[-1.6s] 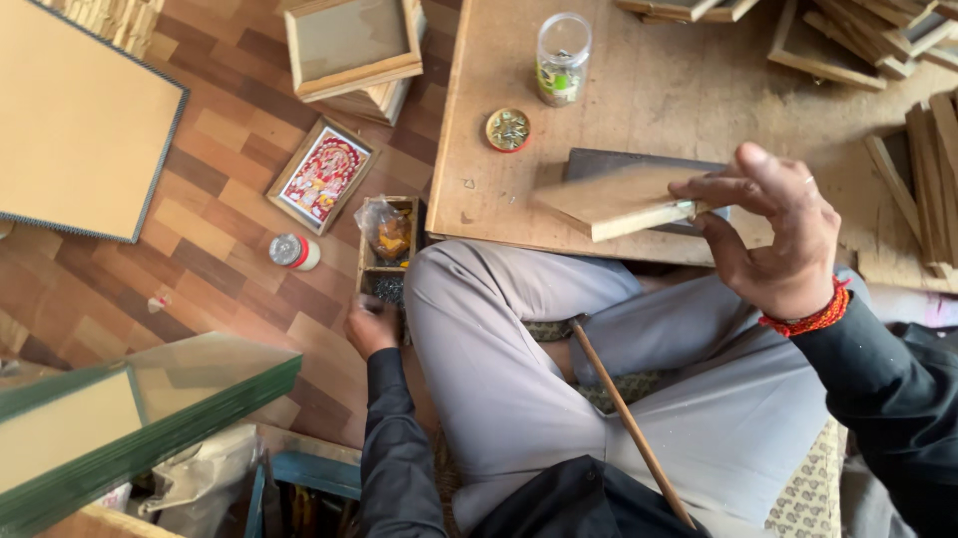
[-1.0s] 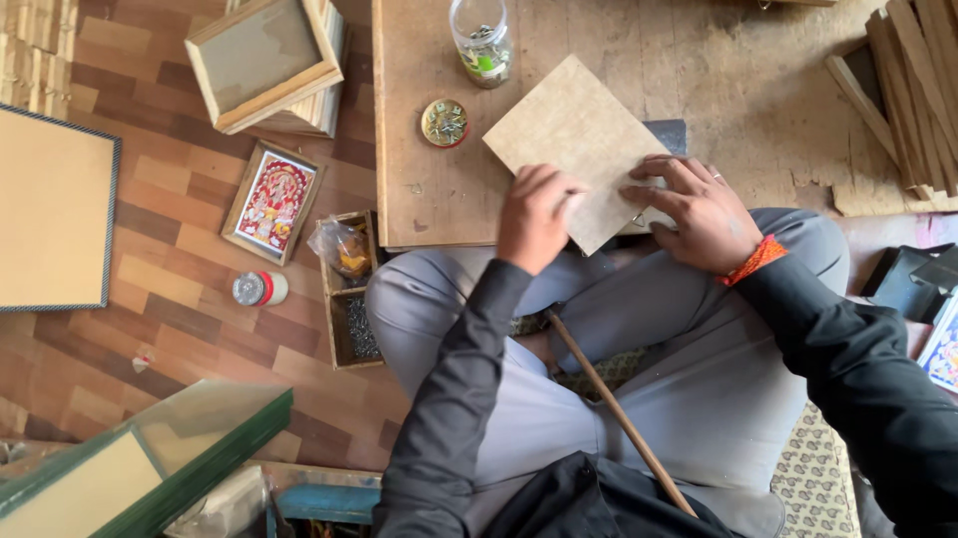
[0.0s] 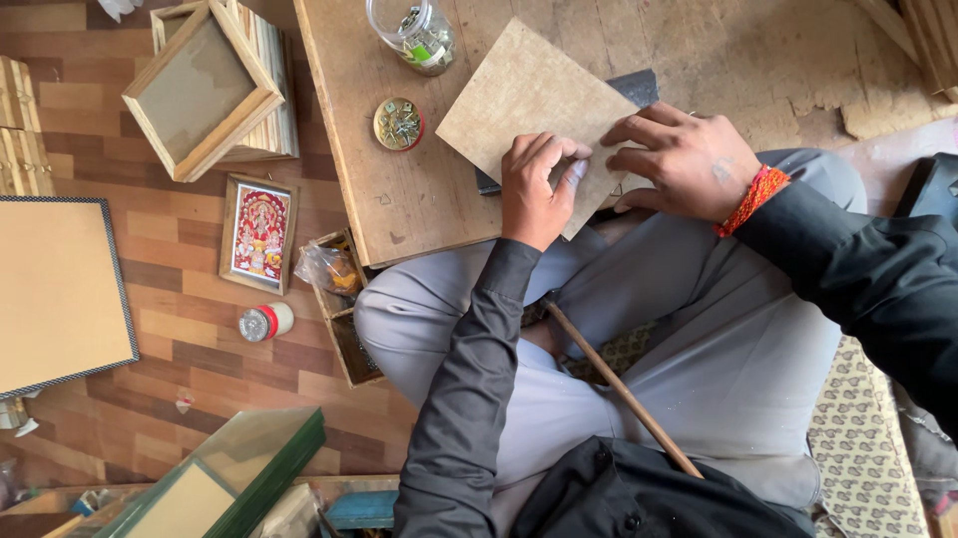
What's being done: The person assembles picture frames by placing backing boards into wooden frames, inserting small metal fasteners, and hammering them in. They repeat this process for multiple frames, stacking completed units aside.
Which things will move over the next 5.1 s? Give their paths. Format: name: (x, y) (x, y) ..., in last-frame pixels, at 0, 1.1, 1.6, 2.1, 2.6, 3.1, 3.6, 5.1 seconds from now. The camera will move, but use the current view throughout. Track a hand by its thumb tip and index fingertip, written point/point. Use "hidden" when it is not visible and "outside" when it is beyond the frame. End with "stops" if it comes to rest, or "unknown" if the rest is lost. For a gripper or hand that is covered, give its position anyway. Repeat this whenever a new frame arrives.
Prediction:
wooden frame with tan backing: (536, 117) (530, 96) (529, 97) (526, 99) (525, 97) (526, 100) (524, 97) outside
wooden-handled hammer: (620, 387) (620, 387) (640, 353) (714, 216) (680, 194) (680, 190) (718, 189) (650, 308)
left hand: (585, 161)/(583, 155) (593, 161)/(583, 151) (576, 141)/(567, 142) (596, 146)/(584, 143) (598, 145)/(585, 140) (587, 158)/(579, 113) (588, 162)/(574, 100) outside
right hand: (620, 195)/(617, 168) (618, 189)/(608, 150) (689, 424)/(672, 352) (748, 309)/(760, 257) (735, 295)/(730, 246) (734, 295)/(738, 247) (739, 297)/(740, 253) (682, 388)/(685, 337)

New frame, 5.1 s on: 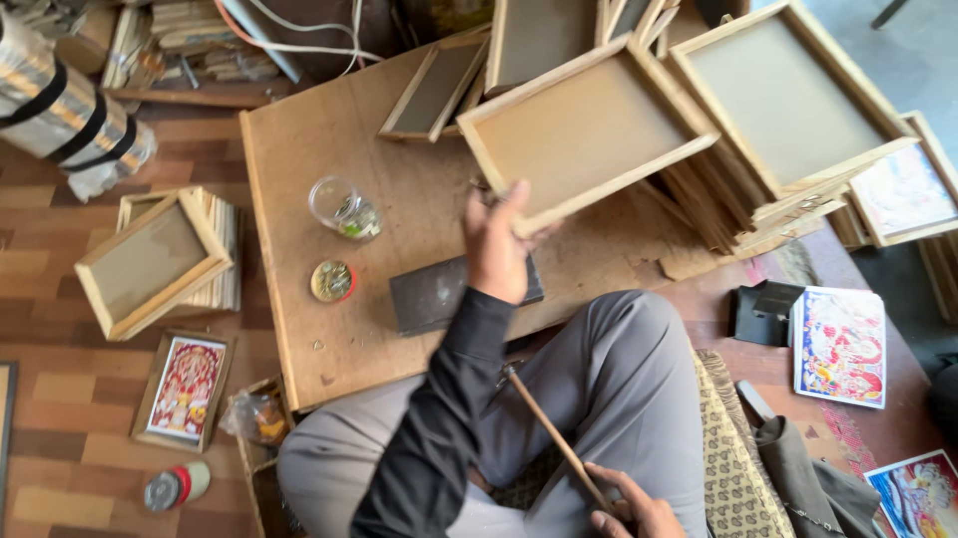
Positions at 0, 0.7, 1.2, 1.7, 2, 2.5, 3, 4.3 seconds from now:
wooden frame with tan backing: (587, 134) (744, 103) (663, 158) (584, 142) (575, 148) (577, 162) (679, 278) hidden
wooden-handled hammer: (557, 436) (580, 474) (570, 471) (568, 475) (546, 472) (509, 468) stops
wooden frame with grey backing: (151, 265) (151, 265) (151, 265) (151, 265) (151, 265) (151, 265) (151, 265) (121, 281)
left hand: (518, 186)/(509, 169) (673, 193)/(649, 169) (650, 167)/(633, 159) (657, 176)/(636, 160) (620, 241)/(608, 202) (614, 164)/(631, 144) (659, 250)/(698, 198) (158, 312)/(147, 298)
right hand: (597, 515)/(592, 462) (595, 515)/(588, 460) (589, 511)/(585, 462) (584, 508)/(582, 472) (855, 333)/(836, 297) (797, 342)/(790, 285) (721, 307)/(727, 281) (327, 274)/(325, 265)

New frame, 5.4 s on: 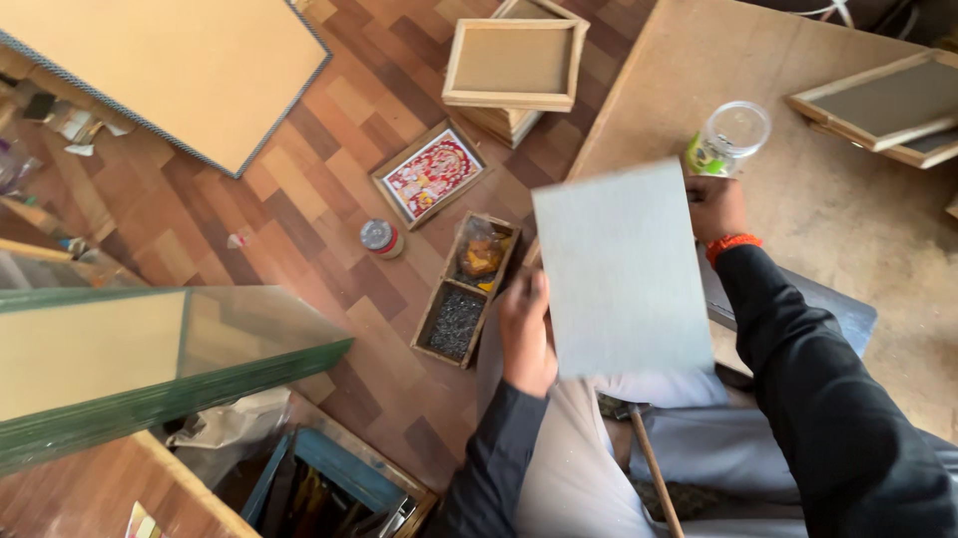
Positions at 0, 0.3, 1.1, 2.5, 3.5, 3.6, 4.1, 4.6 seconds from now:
wooden frame with grey backing: (623, 272) (691, 400) (692, 415) (772, 334) (798, 335) (824, 334) (799, 302) (802, 285)
left hand: (542, 278)/(555, 271) (608, 364)/(625, 353) (659, 474)/(648, 438) (751, 315)/(745, 313) (464, 303)/(462, 301) (469, 322)/(469, 316) (464, 329)/(460, 328) (454, 320)/(451, 319)
right hand: (670, 196)/(672, 185) (675, 198)/(668, 190) (637, 231)/(655, 226) (802, 324)/(812, 317) (855, 330)/(860, 303) (912, 332)/(914, 316) (827, 383)/(824, 371) (785, 375)/(795, 354)

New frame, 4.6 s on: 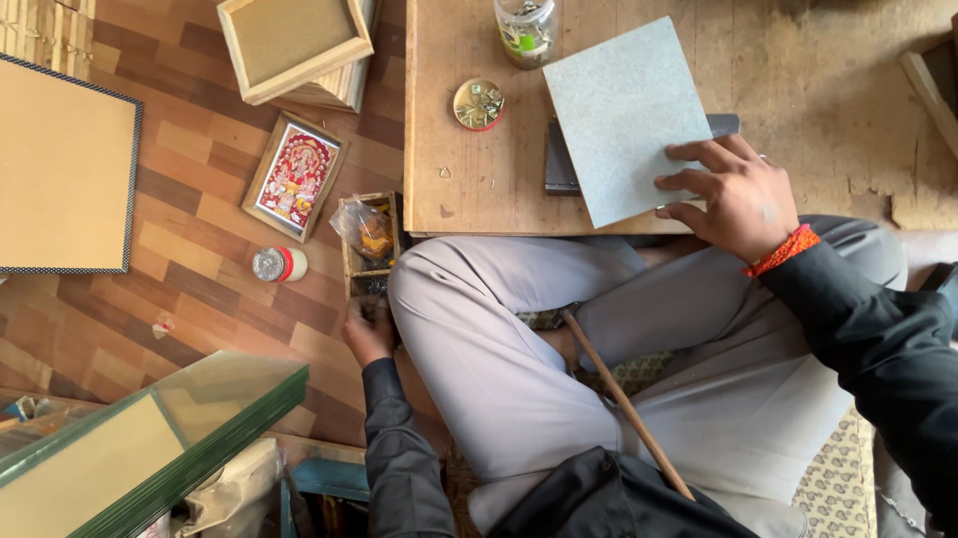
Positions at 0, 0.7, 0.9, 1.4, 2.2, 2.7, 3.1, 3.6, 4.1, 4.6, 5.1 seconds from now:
wooden-handled hammer: (626, 403) (626, 403) (626, 403) (695, 339) (744, 256) (748, 244) (808, 253) (730, 256) (728, 252) (655, 383) (651, 391)
wooden frame with grey backing: (632, 121) (638, 126) (645, 112) (644, 103) (641, 108) (637, 113) (636, 113) (640, 111) (638, 115) (657, 112) outside
left hand: (380, 299)/(377, 300) (595, 201)/(596, 197) (658, 183)/(661, 176) (661, 181)/(653, 178) (659, 191)/(650, 185) (667, 192)/(657, 162) (659, 198)/(660, 157) (643, 208)/(663, 155) (635, 206)/(663, 155) (619, 191)/(663, 166) (912, 88)/(888, 53)
right hand: (663, 212)/(663, 188) (673, 241)/(668, 193) (654, 386)/(653, 327) (717, 438)/(734, 377) (766, 359)/(778, 319) (765, 353)/(781, 314) (779, 358)/(803, 326) (764, 358)/(769, 320) (752, 361)/(755, 320) (685, 471)/(682, 412) (675, 432)/(667, 399)

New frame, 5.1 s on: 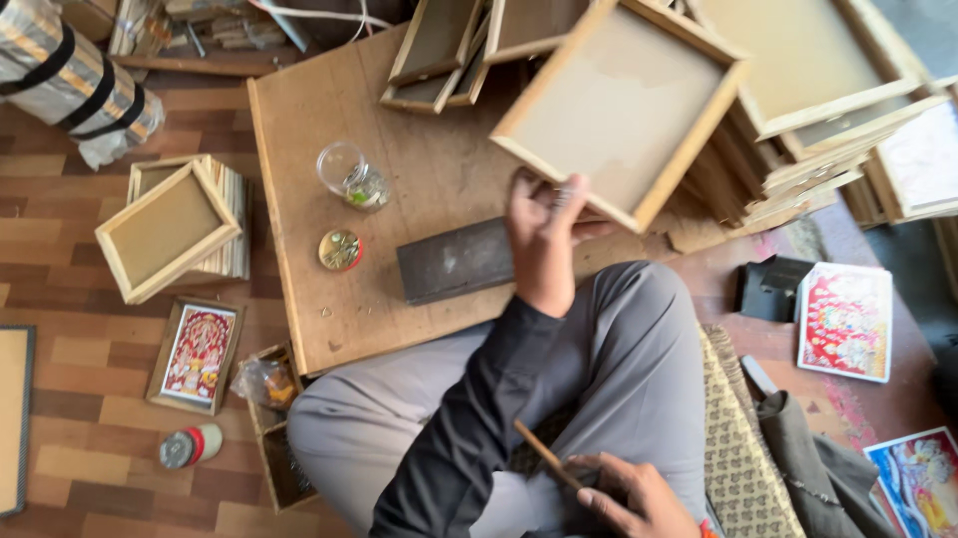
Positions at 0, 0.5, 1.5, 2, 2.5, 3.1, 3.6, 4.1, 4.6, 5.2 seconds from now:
wooden-handled hammer: (551, 459) (559, 464) (538, 478) stops
wooden frame with grey backing: (621, 108) (868, 6) hidden hidden hidden hidden hidden hidden hidden hidden
wooden frame with tan backing: (168, 232) (168, 232) (153, 244) (201, 316) (281, 337) (454, 367) (344, 370) (367, 352) (372, 328) (336, 336)
small metal hanger clip: hidden hidden hidden hidden (343, 235) (392, 248) (425, 317) (368, 343) hidden hidden
left hand: (576, 183)/(563, 161) (719, 264)/(719, 259) (173, 251)/(151, 245) (181, 391)/(190, 377) (244, 399)/(254, 377) (385, 364)/(398, 344) (337, 377)/(362, 358) (363, 344)/(395, 335) (388, 315)/(408, 305) (376, 307)/(402, 299)
right hand: (583, 492)/(572, 461) (593, 491)/(579, 465) (487, 349)/(481, 336) (370, 236)/(365, 225) (350, 228)/(343, 222) (402, 242)/(394, 238) (423, 323)/(425, 305) (375, 340)/(367, 327) (360, 321)/(353, 317) (360, 367)/(296, 343)

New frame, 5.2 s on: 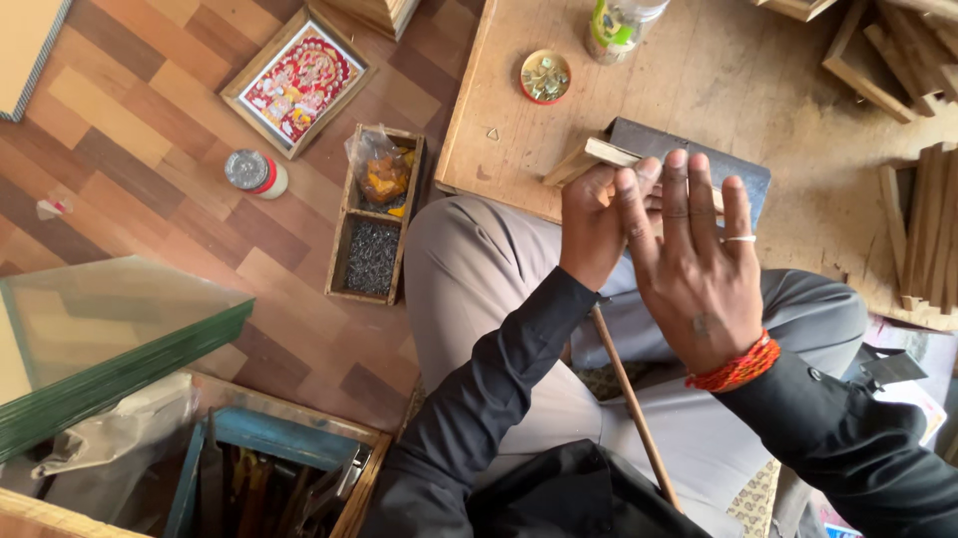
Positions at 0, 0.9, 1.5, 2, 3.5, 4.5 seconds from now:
wooden-handled hammer: (635, 403) (635, 403) (635, 403) (635, 403) (721, 351) (758, 281)
wooden frame with tan backing: (636, 172) (646, 220) (719, 165) (701, 146) (696, 133) (691, 129)
small metal hanger clip: hidden (673, 216) (711, 228) hidden hidden hidden
left hand: (643, 169)/(656, 178) (633, 214)/(630, 215) (379, 261)/(378, 252) (370, 259)/(367, 262) (695, 212)/(692, 207) (675, 201)/(700, 190)
right hand: (645, 220)/(635, 153) (688, 250)/(687, 217) (754, 232)/(749, 214) (689, 236)/(721, 215) (709, 433)/(744, 384) (768, 370)/(784, 341)

